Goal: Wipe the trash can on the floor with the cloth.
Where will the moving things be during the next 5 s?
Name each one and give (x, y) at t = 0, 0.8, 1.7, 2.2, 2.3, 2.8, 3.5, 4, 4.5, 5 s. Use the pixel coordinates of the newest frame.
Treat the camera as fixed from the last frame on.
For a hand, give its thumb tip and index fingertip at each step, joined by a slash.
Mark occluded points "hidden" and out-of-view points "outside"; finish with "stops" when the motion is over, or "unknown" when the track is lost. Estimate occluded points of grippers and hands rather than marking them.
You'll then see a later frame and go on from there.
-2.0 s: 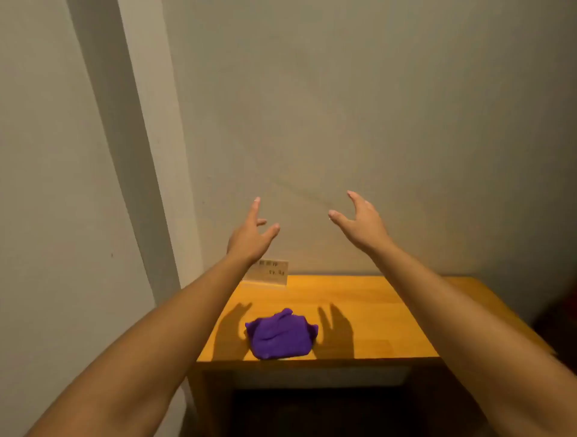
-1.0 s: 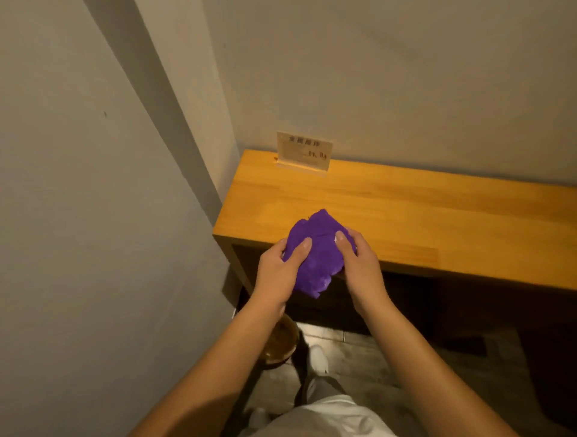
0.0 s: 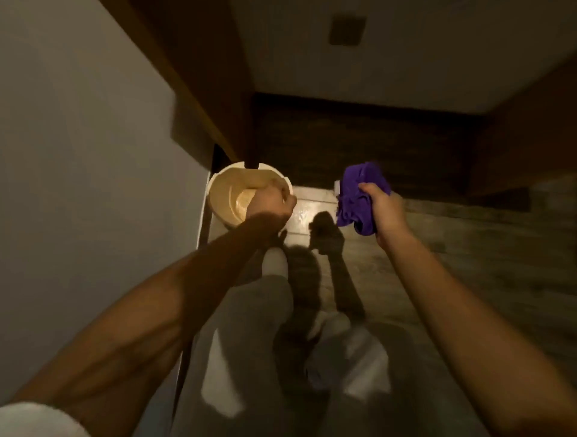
purple cloth: (360, 196) (322, 184) (296, 178) (293, 185) (298, 180) (296, 183) (313, 185) (296, 181) (286, 179) (282, 184)
beige plastic trash can: (245, 196) (278, 193) (280, 192) (279, 187) (282, 188) (281, 185) (279, 177) (275, 189) (281, 186) (291, 192)
left hand: (294, 194)/(289, 193) (269, 186)/(272, 179) (278, 184)/(279, 189) (280, 172)/(283, 182) (281, 175)/(283, 185) (289, 166)/(291, 177) (281, 185)/(275, 186) (262, 176)/(263, 187) (276, 168)/(279, 171) (273, 168)/(284, 177)
right hand: (358, 186)/(362, 186) (322, 156)/(321, 158) (292, 155)/(293, 168) (289, 187)/(289, 175) (299, 162)/(298, 165) (295, 171)/(296, 160) (321, 169)/(323, 161) (298, 168)/(299, 166) (287, 169)/(286, 160) (279, 180)/(276, 169)

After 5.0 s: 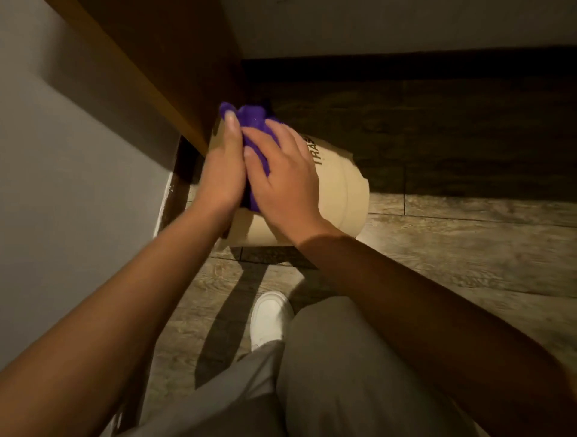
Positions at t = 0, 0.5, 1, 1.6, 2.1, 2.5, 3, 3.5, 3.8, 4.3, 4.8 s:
purple cloth: (253, 149) (332, 175) (342, 167) (329, 176) (309, 193) (320, 153) (338, 155) (299, 136) (361, 175) (320, 152) (346, 163)
beige plastic trash can: (288, 185) (275, 178) (283, 177) (261, 143) (227, 179) (300, 220) (303, 211) (279, 183) (277, 175) (273, 170) (274, 170)
left hand: (233, 117)/(268, 146) (255, 120)/(264, 139) (257, 114)/(270, 124) (287, 180)/(281, 192) (296, 213)/(282, 209) (281, 168)/(280, 122) (275, 163)/(282, 168) (272, 139)/(280, 148) (257, 129)/(269, 138) (253, 97)/(273, 125) (254, 181)/(243, 178)
right hand: (251, 148)/(248, 130) (335, 169)/(335, 154) (348, 148)/(349, 144) (337, 161)/(342, 145) (316, 174)/(313, 160) (332, 128)/(331, 111) (351, 129)/(351, 113) (301, 137)/(305, 117) (364, 163)/(369, 154) (324, 153)/(325, 132) (349, 136)/(351, 127)

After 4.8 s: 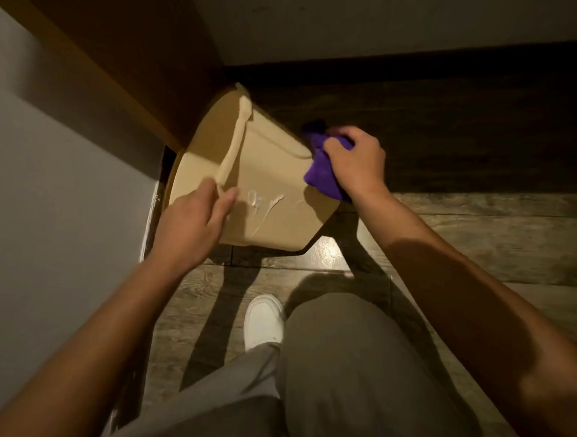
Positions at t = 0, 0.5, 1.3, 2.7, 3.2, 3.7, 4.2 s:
purple cloth: (326, 165) (287, 161) (308, 177) (319, 173) (339, 179) (282, 159) (328, 176)
beige plastic trash can: (255, 176) (254, 184) (248, 183) (253, 174) (254, 169) (258, 174) (272, 188)
left hand: (235, 187)/(225, 184) (237, 167)/(243, 179) (208, 140)/(217, 151) (230, 116)/(234, 126) (220, 188)/(228, 195) (220, 125)/(235, 158) (259, 129)/(258, 103)
right hand: (328, 139)/(329, 130) (290, 167)/(290, 145) (305, 174)/(309, 157) (320, 164)/(326, 151) (342, 165)/(347, 153) (284, 159)/(284, 138) (329, 160)/(331, 147)

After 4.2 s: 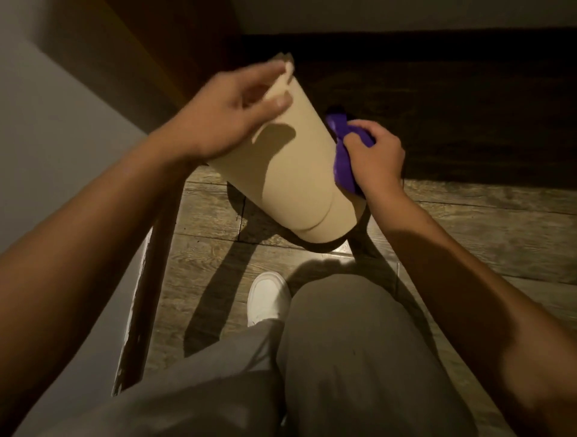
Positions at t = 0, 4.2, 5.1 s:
purple cloth: (346, 153) (308, 223) (367, 119)
beige plastic trash can: (290, 158) (294, 111) (308, 140)
left hand: (283, 91)/(282, 65) (252, 33)/(257, 47) (282, 50)/(307, 95)
right hand: (349, 135)/(351, 122) (285, 199)/(282, 195) (334, 38)/(363, 57)

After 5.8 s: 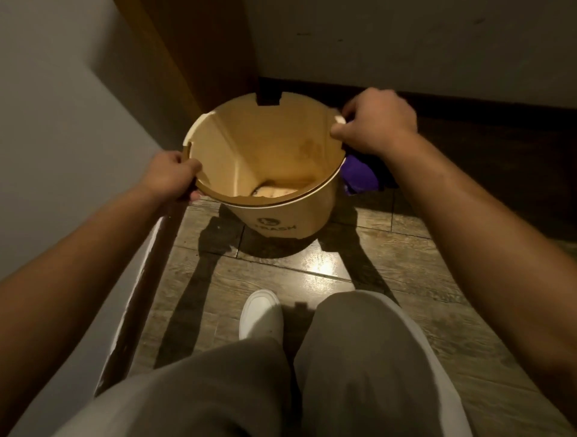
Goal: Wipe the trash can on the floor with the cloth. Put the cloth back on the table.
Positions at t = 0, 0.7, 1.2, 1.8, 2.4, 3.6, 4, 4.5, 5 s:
purple cloth: (364, 173) (318, 204) (298, 133) (332, 10) hidden hidden hidden hidden hidden
beige plastic trash can: (268, 164) (226, 190) outside stops
left hand: (196, 162)/(198, 168) (162, 169)/(140, 173) (303, 152)/(294, 114) outside unknown
right hand: (331, 125)/(344, 119) (288, 154)/(304, 157) (344, 80)/(322, 100) (383, 3)/(355, 42) unknown

